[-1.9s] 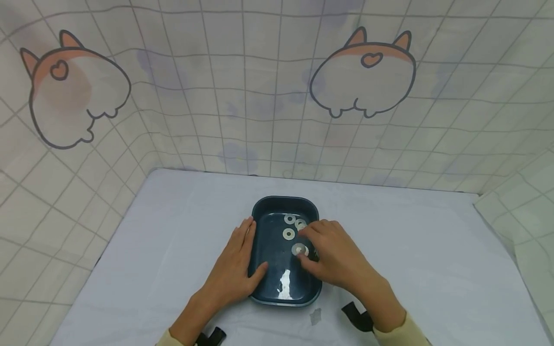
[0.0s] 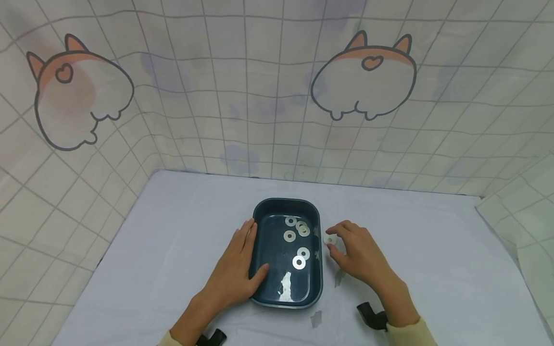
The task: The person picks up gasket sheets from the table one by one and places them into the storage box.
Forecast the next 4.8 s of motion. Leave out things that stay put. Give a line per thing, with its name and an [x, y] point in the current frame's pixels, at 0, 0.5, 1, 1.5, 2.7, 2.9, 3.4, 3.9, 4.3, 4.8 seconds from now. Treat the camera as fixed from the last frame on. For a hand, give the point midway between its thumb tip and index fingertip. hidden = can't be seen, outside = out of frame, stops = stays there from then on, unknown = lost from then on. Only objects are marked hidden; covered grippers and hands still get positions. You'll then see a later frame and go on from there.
right hand: [326, 237] [327, 238] [326, 238] [325, 238] [333, 242] [332, 241] [333, 244] stops

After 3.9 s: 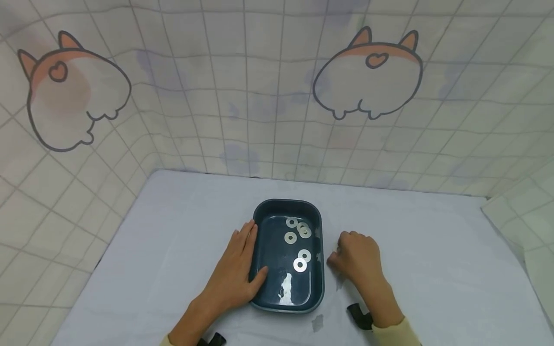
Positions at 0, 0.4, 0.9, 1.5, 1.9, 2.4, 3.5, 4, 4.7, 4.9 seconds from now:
silver ring gasket: [336, 247] [336, 248] [336, 249] [336, 248] [336, 249] [339, 247] [325, 242] [316, 240] [304, 238] [298, 237]
right hand: [336, 250] [335, 249] [335, 248] [333, 246] [333, 246] [336, 244] [321, 241] [314, 238] [304, 237] [299, 237]

